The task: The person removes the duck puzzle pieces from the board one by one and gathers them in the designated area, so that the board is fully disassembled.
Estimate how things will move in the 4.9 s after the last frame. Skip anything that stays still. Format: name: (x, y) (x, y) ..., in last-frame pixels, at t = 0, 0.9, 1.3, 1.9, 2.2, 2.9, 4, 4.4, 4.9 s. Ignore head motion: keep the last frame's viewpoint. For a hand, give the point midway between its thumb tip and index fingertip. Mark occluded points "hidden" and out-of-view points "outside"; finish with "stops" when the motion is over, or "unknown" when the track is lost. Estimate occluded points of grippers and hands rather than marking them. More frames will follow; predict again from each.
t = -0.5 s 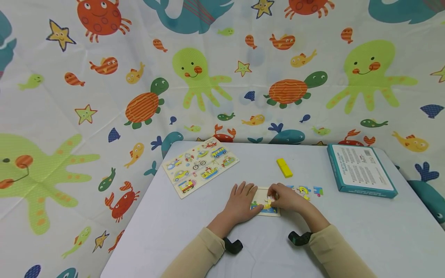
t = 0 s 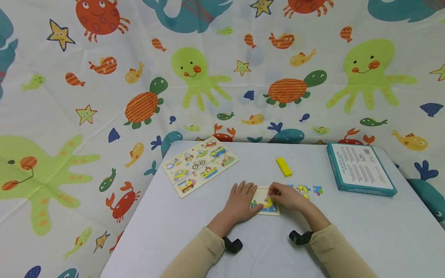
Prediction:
yellow duck puzzle side piece: (270, 199) (278, 194) (300, 191) (318, 198) (320, 201) stops
right hand: (267, 197) (276, 189) (298, 187) (316, 193) (317, 197) (317, 200) (294, 191) (271, 193) (254, 198)

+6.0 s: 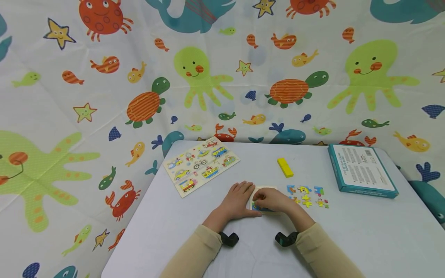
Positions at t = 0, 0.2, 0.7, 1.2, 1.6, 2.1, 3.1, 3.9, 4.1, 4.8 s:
blue and green corner puzzle piece: (256, 205) (256, 205) (256, 206) (256, 205) (260, 202) (282, 201) (297, 214) stops
right hand: (251, 203) (252, 202) (253, 201) (254, 201) (257, 196) (279, 196) (293, 209) (284, 202) (276, 199) (259, 201)

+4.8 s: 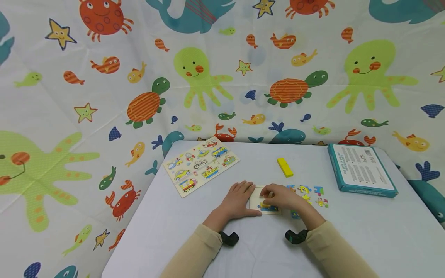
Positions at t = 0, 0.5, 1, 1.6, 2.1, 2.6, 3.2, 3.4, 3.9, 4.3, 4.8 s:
yellow and blue edge puzzle piece: (265, 207) (265, 207) (265, 207) (265, 206) (265, 204) (277, 198) (294, 199) (300, 201) (309, 210) (311, 213) (311, 213)
right hand: (259, 201) (258, 204) (259, 205) (260, 203) (262, 200) (274, 196) (291, 197) (296, 199) (305, 207) stops

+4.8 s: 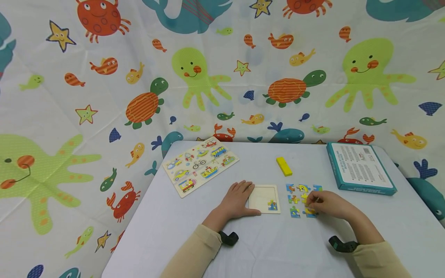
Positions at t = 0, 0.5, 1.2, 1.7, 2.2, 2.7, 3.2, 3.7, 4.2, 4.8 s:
blue and yellow corner puzzle piece: (273, 206) (273, 206) (273, 206) (273, 206) (273, 206) (273, 206) (273, 205) (272, 205) (277, 203) (308, 203)
right hand: (305, 207) (290, 197) (270, 196) (266, 200) (267, 203) (267, 202) (266, 201) (267, 201) (274, 198) (304, 200)

